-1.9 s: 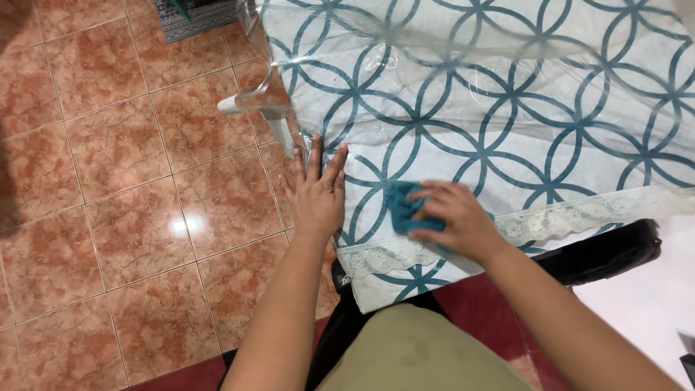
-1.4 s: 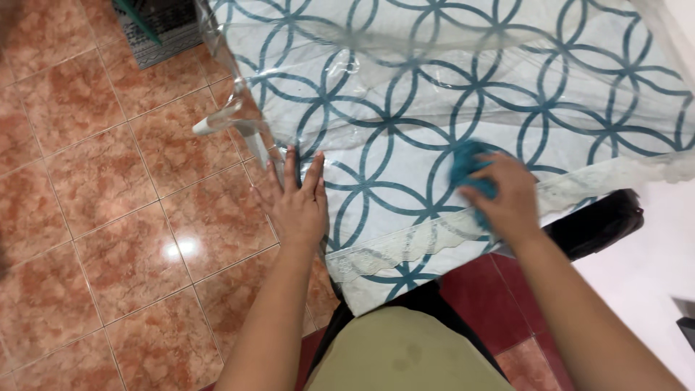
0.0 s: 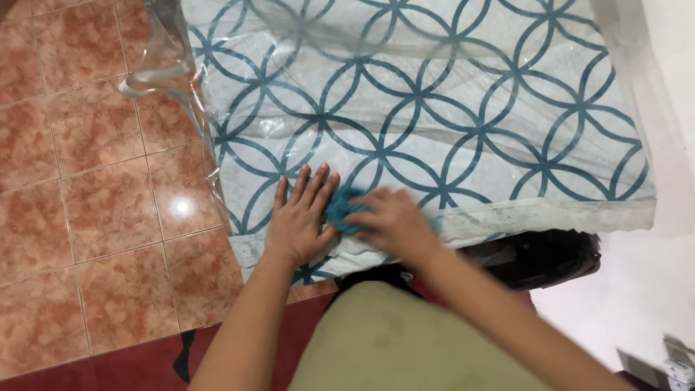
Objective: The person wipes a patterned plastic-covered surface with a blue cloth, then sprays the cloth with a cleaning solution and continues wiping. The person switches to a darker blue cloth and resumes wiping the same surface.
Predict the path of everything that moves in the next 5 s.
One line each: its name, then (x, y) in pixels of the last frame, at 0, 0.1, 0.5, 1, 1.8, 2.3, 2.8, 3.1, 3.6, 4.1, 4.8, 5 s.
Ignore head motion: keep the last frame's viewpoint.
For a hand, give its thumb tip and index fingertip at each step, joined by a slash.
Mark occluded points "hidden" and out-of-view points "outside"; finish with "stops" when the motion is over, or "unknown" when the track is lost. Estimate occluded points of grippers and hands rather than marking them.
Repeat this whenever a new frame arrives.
teal cleaning cloth: (356, 213) (363, 216) (487, 161) (455, 175) (583, 165) (607, 160) (598, 165) (538, 175) (397, 193) (282, 203) (340, 148) (310, 155)
clear plastic table cover with lace trim: (413, 109) (413, 109) (413, 109) (413, 109) (413, 109) (413, 109) (413, 109) (413, 109) (413, 109) (426, 84) (386, 57) (375, 50)
left hand: (334, 224)/(334, 175) (333, 223)/(333, 174) (351, 223)/(349, 179) (280, 197)/(265, 155) (451, 198)/(434, 151) (439, 196)/(424, 148) (436, 196)/(424, 148) (434, 196)/(422, 148) (297, 187)/(290, 164) (252, 210)/(275, 211) (209, 207)/(206, 205) (206, 211)/(206, 209)
right hand: (369, 229)/(360, 214) (376, 236)/(365, 224) (466, 178)/(472, 165) (446, 195)/(447, 178) (562, 175)/(568, 158) (584, 176)/(588, 161) (574, 181)/(575, 169) (519, 194)/(523, 178) (397, 216)/(388, 200) (304, 227)/(290, 211) (341, 163)/(335, 142) (311, 173)/(305, 154)

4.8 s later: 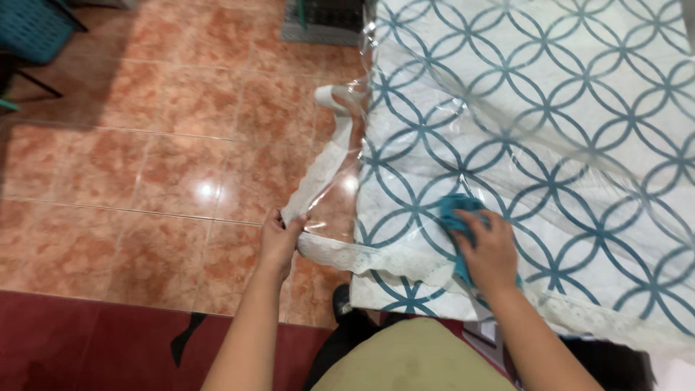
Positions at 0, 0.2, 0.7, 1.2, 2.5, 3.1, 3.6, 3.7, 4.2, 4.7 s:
teal cleaning cloth: (465, 226) (431, 218) (467, 199) (317, 170) (327, 7) outside outside stops
clear plastic table cover with lace trim: (521, 157) (516, 149) (507, 146) (539, 146) (539, 146) (539, 146) (539, 146) (539, 146) outside outside
left hand: (304, 218)/(299, 215) (305, 223)/(302, 219) (302, 223)/(300, 211) (260, 139)/(281, 144) outside outside outside outside outside outside
right hand: (449, 236)/(453, 216) (419, 233)/(421, 214) (454, 199)/(462, 184) (284, 148)/(288, 129) outside outside outside outside (493, 29)/(525, 42) (507, 16)/(535, 31)

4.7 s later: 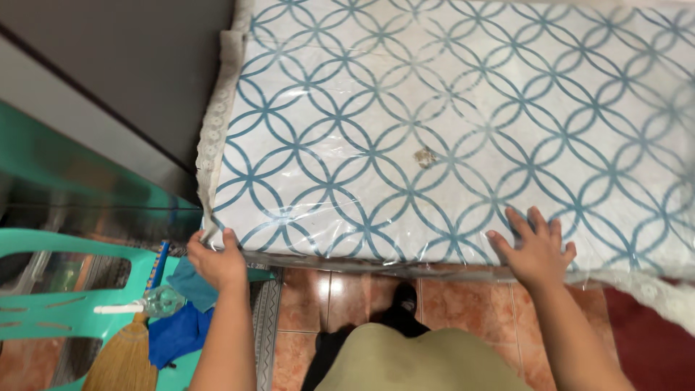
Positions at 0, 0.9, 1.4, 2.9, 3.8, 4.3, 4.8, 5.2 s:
clear plastic table cover with lace trim: (451, 147) (461, 113) (462, 81) (500, 141) (541, 158) (522, 154) (464, 116) (453, 110)
left hand: (230, 230)/(201, 231) (308, 198)/(289, 177) (323, 142)/(305, 126) (514, 195)/(508, 166) (525, 201)/(514, 174) (512, 161)/(503, 157) (474, 105)/(465, 90) (461, 94)/(453, 79)
right hand: (489, 234)/(509, 210) (491, 187)/(506, 156) (492, 118)/(504, 90) (623, 206)/(638, 183) outside (656, 166)/(657, 147) (549, 108)/(553, 93) (533, 99)/(539, 83)

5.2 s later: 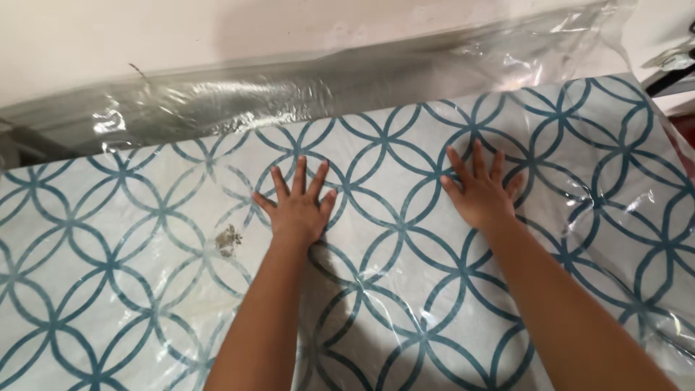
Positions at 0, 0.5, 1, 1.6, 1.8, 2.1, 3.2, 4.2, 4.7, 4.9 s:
clear plastic table cover with lace trim: (326, 217) (340, 250) (388, 305) (398, 337) (331, 203) stops
left hand: (334, 191)/(324, 163) (332, 257)/(337, 226) (437, 388)/(426, 339) outside/(419, 366) outside outside outside outside outside outside
right hand: (444, 178)/(452, 148) (572, 301)/(577, 262) (638, 390)/(645, 346) outside outside outside/(450, 390) outside outside outside outside

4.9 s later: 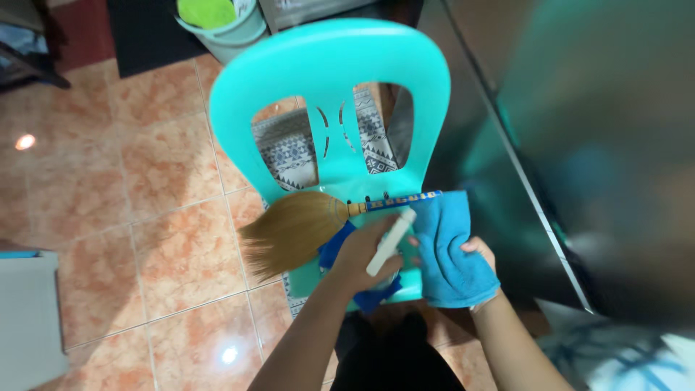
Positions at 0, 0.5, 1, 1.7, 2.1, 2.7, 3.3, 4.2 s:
teal cleaning cloth: (452, 252) outside outside outside outside (514, 350) (503, 335) outside
clear spray bottle with white trigger: (384, 258) outside outside outside outside (393, 254) (385, 216) (450, 229)
left hand: (402, 256)/(405, 216) outside outside outside outside (415, 255)/(399, 217) (387, 227)/(382, 198) outside
right hand: (466, 244)/(429, 226) (649, 387)/outside outside outside (646, 361)/(593, 345) (530, 329)/(509, 326) (505, 324)/(472, 308) outside

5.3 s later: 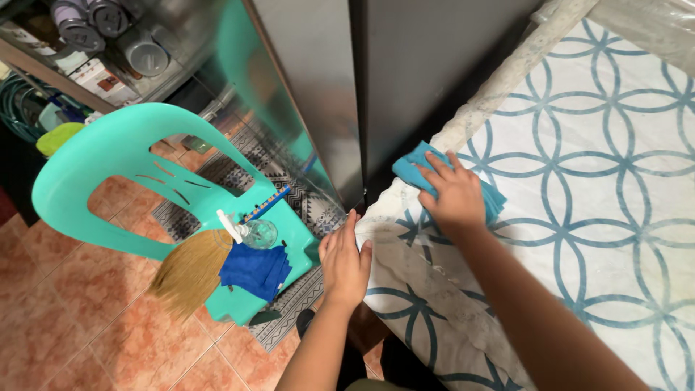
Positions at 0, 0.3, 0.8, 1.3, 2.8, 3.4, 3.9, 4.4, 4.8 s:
teal cleaning cloth: (445, 182) (404, 226) (421, 210) (404, 232) (423, 238) (449, 254) outside outside (638, 380)
left hand: (368, 244)/(351, 210) (359, 246)/(343, 204) (360, 248)/(350, 203) (350, 245)/(358, 213) (346, 253)/(368, 214) (361, 237)/(384, 198) (432, 259)/(456, 226) (530, 317)/(543, 277) (501, 291)/(515, 253)
right hand: (418, 202)/(407, 174) (401, 250)/(379, 224) (411, 237)/(382, 211) (393, 261)/(370, 236) (405, 262)/(388, 229) (421, 275)/(411, 241) (622, 382)/(639, 348) outside (587, 381)/(591, 350)

